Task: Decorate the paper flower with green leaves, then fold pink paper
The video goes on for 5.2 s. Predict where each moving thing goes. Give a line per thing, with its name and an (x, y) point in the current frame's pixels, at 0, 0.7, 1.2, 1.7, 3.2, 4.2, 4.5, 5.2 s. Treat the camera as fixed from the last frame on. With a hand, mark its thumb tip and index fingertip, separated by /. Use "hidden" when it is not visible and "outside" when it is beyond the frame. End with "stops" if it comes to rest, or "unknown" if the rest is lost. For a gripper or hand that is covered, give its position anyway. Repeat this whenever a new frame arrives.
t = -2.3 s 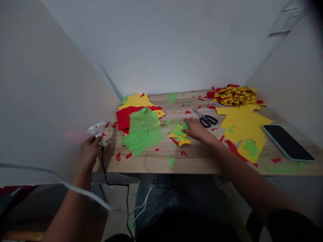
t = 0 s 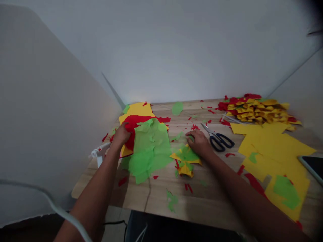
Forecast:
large red sheet: (134, 125) (133, 86) (150, 110) (142, 122) stops
dark-handled scissors: (217, 138) (217, 138) (217, 138) (217, 138) (181, 110) (175, 133) (168, 133) (169, 130)
left hand: (130, 131)/(128, 123) (107, 89)/(105, 91) (130, 106)/(127, 102) (155, 129)/(158, 142) (156, 128)/(155, 134) (153, 127)/(153, 128) (158, 133)/(152, 133) (153, 135)/(148, 134)
right hand: (189, 139)/(186, 137) (186, 135)/(186, 129) (155, 125)/(156, 124) (149, 128)/(149, 129) (173, 116)/(179, 106) (170, 140)/(169, 136) (163, 140)/(165, 137) (164, 135)/(167, 134)

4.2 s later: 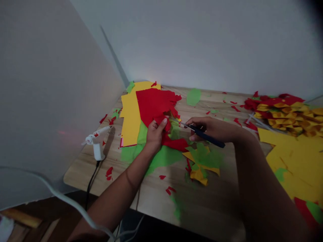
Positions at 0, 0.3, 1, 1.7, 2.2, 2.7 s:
dark-handled scissors: (199, 133) (190, 131) (194, 128) (187, 127) (186, 127) (201, 122)
left hand: (169, 119)/(166, 118) (173, 126)/(164, 124) (167, 129)/(160, 125) (168, 132)/(163, 127) (167, 132)/(163, 127) (174, 125)/(161, 129)
right hand: (190, 140)/(187, 132) (182, 138)/(182, 133) (185, 133)/(187, 131) (180, 137)/(176, 131) (180, 136)/(176, 130) (191, 127)/(189, 125)

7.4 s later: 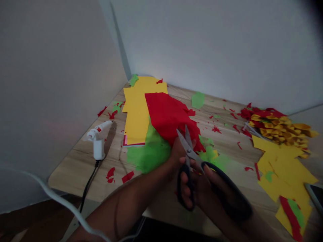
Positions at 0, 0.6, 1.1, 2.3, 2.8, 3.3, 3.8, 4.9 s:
large red sheet: (170, 117) (170, 117) (177, 122) (181, 122) (189, 119) (189, 119) (189, 119) hidden
dark-handled scissors: (198, 165) (220, 137) (213, 178) (193, 145) (195, 126) (190, 184) (193, 155) (263, 134)
small red petal-shaped cutout: hidden hidden hidden (159, 149) (128, 150) (128, 159) (91, 166) hidden
left hand: (197, 142)/(193, 142) (192, 138)/(186, 131) (182, 156)/(177, 167) (159, 160)/(156, 169) (123, 163)/(124, 171) (124, 169)/(125, 180) (97, 177)/(99, 185) unknown
right hand: (205, 161)/(186, 159) (210, 145)/(207, 136) (216, 187)/(204, 186) (184, 149)/(185, 151) (184, 125)/(187, 129) (183, 186)/(179, 185) (192, 155)/(184, 158) (259, 132)/(256, 127)

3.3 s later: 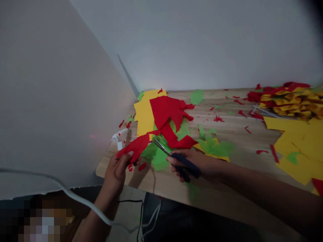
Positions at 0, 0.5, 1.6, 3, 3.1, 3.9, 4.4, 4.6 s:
large red sheet: (168, 113) (168, 113) hidden (165, 104) stops
dark-handled scissors: (177, 159) (174, 137) (258, 113) (229, 126) (231, 124) (215, 132) (213, 134) (212, 133)
small red petal-shaped cutout: (135, 148) (114, 150) hidden (203, 125) (201, 123) (194, 121) stops
left hand: (133, 153)/(135, 162) (117, 156)/(119, 161) unknown
right hand: (166, 157)/(172, 163) (168, 135)/(171, 142) (251, 112)/(251, 108) (230, 133)/(236, 124) (231, 129)/(238, 121) (212, 142)/(213, 126) (212, 140)/(209, 128) (212, 140)/(207, 127)

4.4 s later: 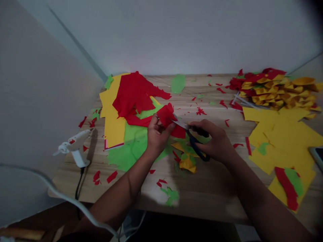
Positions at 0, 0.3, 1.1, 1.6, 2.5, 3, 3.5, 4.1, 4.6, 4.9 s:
dark-handled scissors: (192, 134) (191, 133) (192, 129) (192, 135) (202, 125) (190, 134) (203, 127) (202, 129) (203, 127) (207, 124)
small red petal-shaped cutout: (169, 119) (168, 119) (167, 123) (172, 124) (170, 128) (172, 128) (170, 125) (187, 136) (180, 126) (172, 133)
left hand: (178, 124)/(167, 112) (176, 124)/(167, 116) (171, 122)/(162, 116) (176, 125)/(167, 118) (173, 120)/(171, 124) (175, 122)/(174, 125) (174, 122)/(168, 126) (188, 142)/(188, 140) (175, 123)/(173, 126) (168, 126)/(166, 125)
right hand: (191, 140)/(188, 126) (191, 140)/(186, 126) (195, 137)/(190, 125) (188, 141)/(190, 128) (195, 133)/(202, 119) (187, 141)/(189, 128) (193, 136)/(199, 121) (192, 135)/(199, 123) (192, 133)/(199, 124) (197, 129)/(204, 119)

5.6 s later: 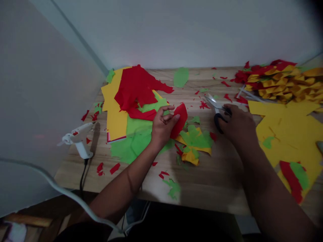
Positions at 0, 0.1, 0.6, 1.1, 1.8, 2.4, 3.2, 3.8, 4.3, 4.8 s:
small red petal-shaped cutout: (179, 119) (179, 120) (181, 119) (189, 135) (192, 120) (189, 129) (189, 132) (190, 127) (190, 126) (183, 125)
left hand: (181, 115)/(173, 111) (181, 117)/(174, 111) (182, 118)/(176, 106) (193, 135)/(191, 113) (188, 125)/(184, 115) (191, 125)/(187, 121) (189, 122)/(179, 128) (195, 125)/(183, 131) (194, 135)/(183, 101) (188, 122)/(179, 117)
right hand: (216, 118)/(220, 108) (216, 119)/(220, 109) (215, 118)/(219, 111) (194, 135)/(193, 122) (199, 125)/(197, 115) (191, 132)/(191, 128) (188, 134)/(192, 142) (189, 132)/(192, 138) (196, 126)/(200, 140) (193, 128)/(188, 127)

